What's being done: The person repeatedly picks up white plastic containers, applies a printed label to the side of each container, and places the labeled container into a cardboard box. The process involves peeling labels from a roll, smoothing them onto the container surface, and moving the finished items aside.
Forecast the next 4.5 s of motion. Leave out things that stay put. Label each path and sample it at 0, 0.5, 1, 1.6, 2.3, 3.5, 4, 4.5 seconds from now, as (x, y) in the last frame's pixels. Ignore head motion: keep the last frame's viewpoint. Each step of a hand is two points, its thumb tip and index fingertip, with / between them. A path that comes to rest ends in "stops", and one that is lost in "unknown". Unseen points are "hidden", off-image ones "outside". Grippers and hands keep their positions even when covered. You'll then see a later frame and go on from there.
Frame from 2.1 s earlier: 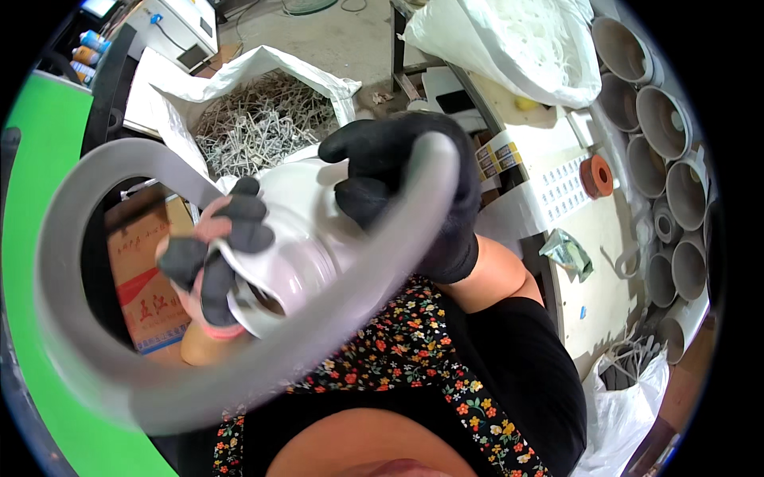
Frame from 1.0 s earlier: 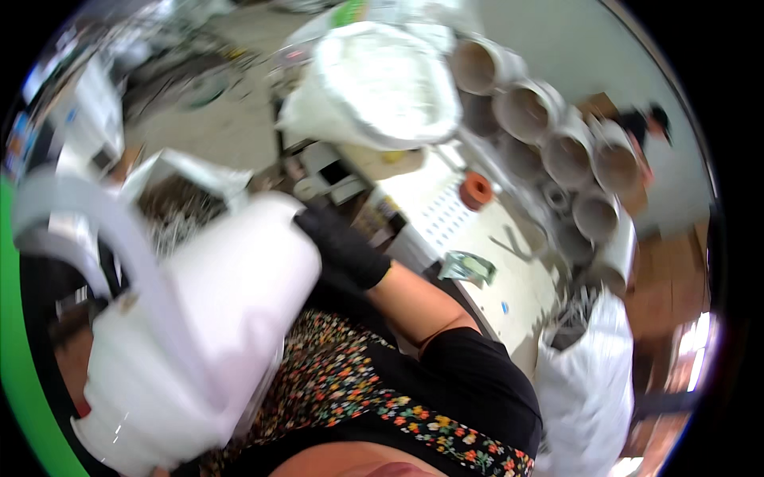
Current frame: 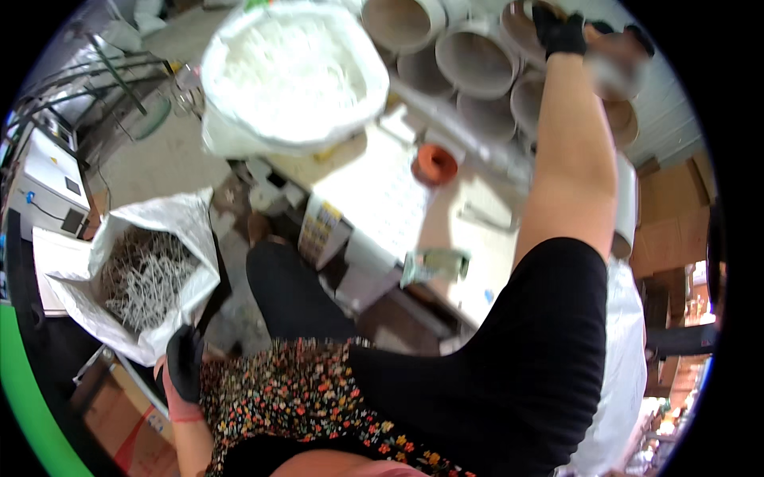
white plastic jug with gray carry handle: (531, 26) (605, 121) stops
green popsicle in wrapper: (434, 265) (434, 265) (436, 261) (433, 263) (428, 278) (245, 450) (251, 467) (251, 389)
left hand: (180, 346)/(187, 330) (235, 313)/(246, 300) (395, 284)/(389, 266) (411, 273)/(410, 277) (414, 281)/(411, 287) (236, 469)/(230, 466) (236, 461)/(229, 456) (230, 399)/(220, 377)
right hand: (555, 19)/(545, 13) (488, 259)/(481, 238) (467, 247)/(466, 239) (458, 258)/(460, 246) (457, 256)/(456, 249) (296, 418)/(258, 402) (318, 427)/(268, 401) (311, 344)/(281, 311)

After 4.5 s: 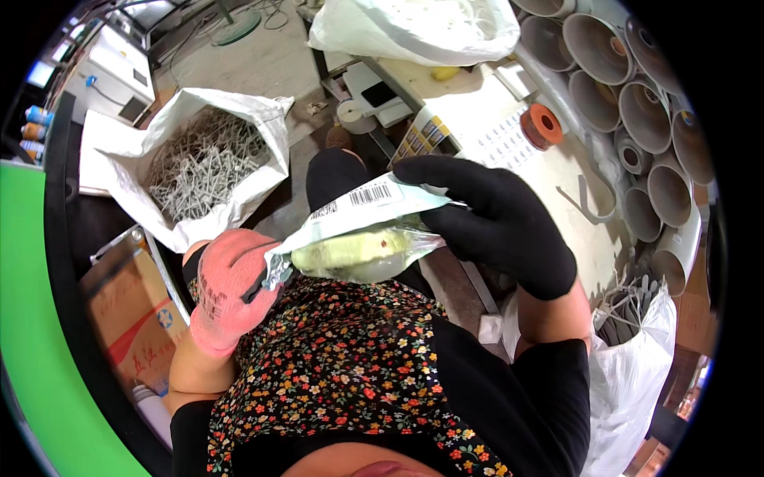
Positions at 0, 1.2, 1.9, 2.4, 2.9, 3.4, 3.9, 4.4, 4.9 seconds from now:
green popsicle in wrapper: (356, 238) (543, 212) (539, 205) stops
long white plastic tie strap: (626, 300) (626, 300) (620, 304) (621, 295) (623, 306) (611, 283) (614, 291) (606, 299) (516, 288)
left hand: (283, 280)/(281, 248) (481, 232)/(493, 194) (444, 223)/(458, 206) (438, 220)/(450, 202) (441, 221)/(451, 206) (440, 223)/(450, 211) (431, 217)/(444, 206) stops
right hand: (435, 218)/(409, 168) (576, 251)/(587, 245) (634, 304)/(637, 301) (589, 243)/(586, 239) (598, 290)/(599, 298) (592, 257)/(586, 259) (589, 296)/(601, 291) (565, 291)/(573, 282) (565, 268)/(577, 261)

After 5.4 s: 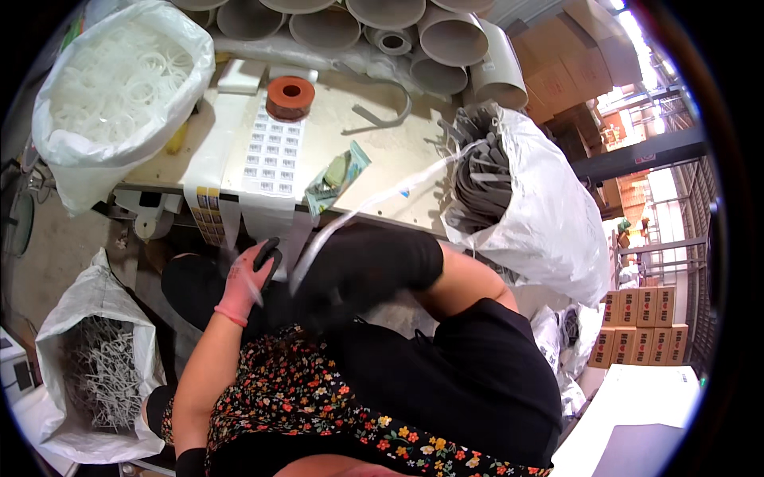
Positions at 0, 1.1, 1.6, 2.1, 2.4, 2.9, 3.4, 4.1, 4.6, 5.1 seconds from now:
long white plastic tie strap: (358, 209) (325, 133) (362, 123) (362, 123) (362, 123) (362, 123) (362, 123) (362, 123) (367, 127) (212, 285)
yellow-handled knife: (177, 138) (177, 138) (179, 144) (416, 148) (449, 175) (449, 176) (438, 167) (219, 139) (178, 142) (178, 142)
right hand: (325, 257)/(302, 243) (371, 125)/(370, 122) (176, 158)/(176, 143) (413, 155)/(414, 145) (450, 172)/(446, 173) (450, 170)/(447, 172) (435, 154)/(435, 158) (222, 137)/(217, 141) (367, 115)/(364, 86) (321, 277)/(295, 272)

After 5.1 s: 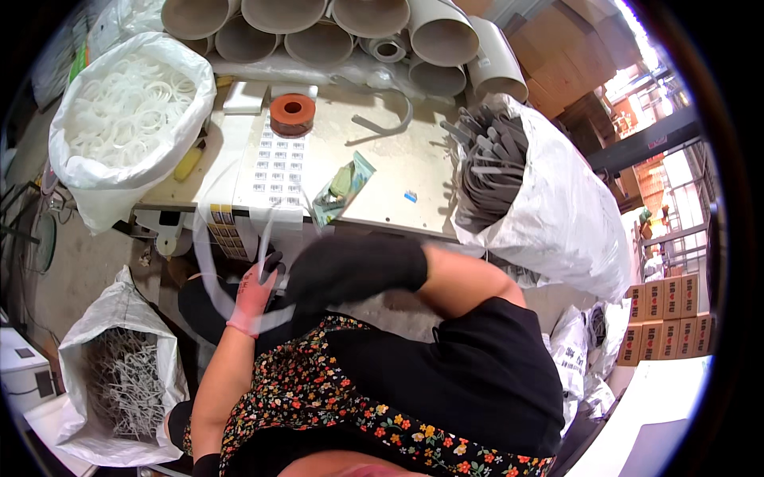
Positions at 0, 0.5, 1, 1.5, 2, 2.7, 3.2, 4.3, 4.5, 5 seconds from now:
long white plastic tie strap: (221, 292) (291, 314) hidden hidden hidden hidden hidden hidden hidden hidden
white plastic jug with side handle: hidden hidden hidden hidden hidden outside outside (176, 419) (194, 401) (202, 396)
left hand: (276, 271)/(276, 257) (280, 283)/(281, 264) (286, 299)/(284, 276) (281, 302)/(276, 279) (231, 346)/(223, 325) (190, 467)/(182, 458) outside outside outside/(180, 447) (197, 445)/(175, 440)
right hand: (323, 283)/(299, 279) (351, 291)/(344, 293) (363, 208)/(356, 208) (331, 221)/(329, 220) (316, 219)/(318, 219) (309, 226)/(310, 225) (304, 249)/(305, 246) (165, 308)/(149, 294) (208, 333)/(190, 319) (231, 392)/(223, 371)

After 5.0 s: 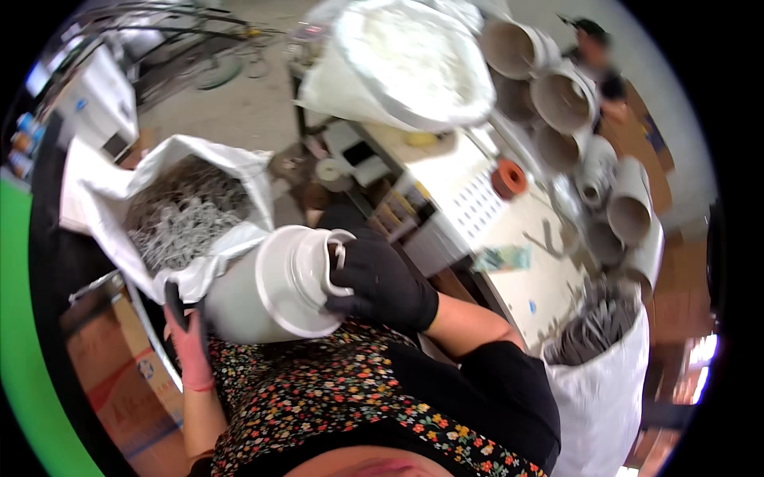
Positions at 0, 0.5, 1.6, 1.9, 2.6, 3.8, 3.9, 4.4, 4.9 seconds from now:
white plastic jug with side handle: (275, 290) (174, 261) (282, 286) (267, 309) (264, 305) (242, 267) (239, 268) (231, 277) (247, 267)
left hand: (209, 319)/(191, 296) (209, 287)/(143, 259) (292, 329)/(260, 261) (317, 335)/(294, 276) (314, 361)/(308, 306) (158, 199)/(164, 189) (153, 200)/(163, 192) (144, 215)/(154, 206) (157, 193)/(167, 187)
right hand: (326, 308)/(337, 288) (305, 223)/(285, 204) (313, 301)/(296, 284) (323, 324)/(309, 320) (325, 354)/(323, 347) (452, 226)/(464, 213) (454, 228)/(466, 214) (454, 230)/(463, 216) (490, 185)/(496, 174)

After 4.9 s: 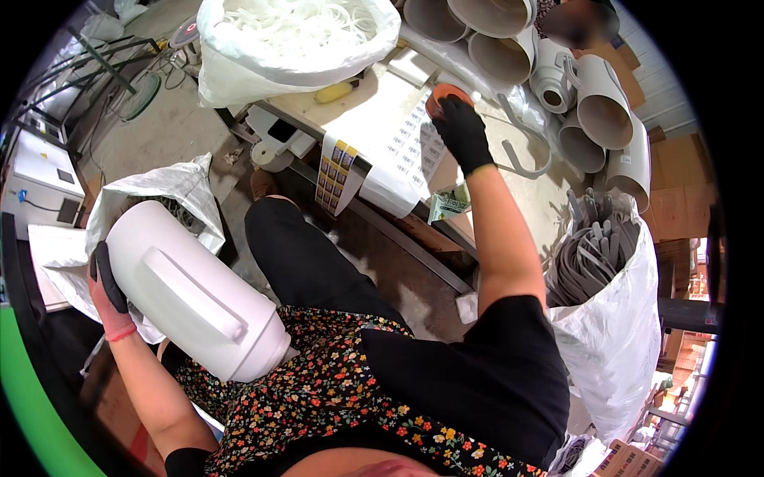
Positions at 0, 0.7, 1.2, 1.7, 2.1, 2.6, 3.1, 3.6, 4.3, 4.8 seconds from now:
white plastic jug with side handle: (195, 292) (197, 291) (196, 289) (172, 315) (208, 251) (198, 288) (190, 292) (179, 310) stops
small white label: hidden (397, 184) (302, 200) (137, 252) hidden hidden hidden hidden hidden hidden
gold and blue brand label: hidden hidden hidden hidden hidden hidden (347, 149) (345, 146) (175, 298) (176, 293)
left hand: (100, 252)/(109, 240) (104, 250)/(111, 238) (100, 263)/(100, 247) (83, 263)/(87, 247) (125, 270)/(119, 245) (122, 250)/(121, 232) (110, 252)/(114, 239) (104, 269)/(102, 256) (117, 258)/(109, 236) (150, 291)/(119, 245)
right hand: (435, 121)/(439, 107) (397, 193)/(404, 183) (317, 205)/(310, 188) (142, 253)/(120, 194) (204, 236)/(187, 227) (340, 154)/(345, 129) (347, 147)/(351, 138) (347, 140)/(350, 136) (184, 281)/(184, 274) (186, 278)/(187, 268)

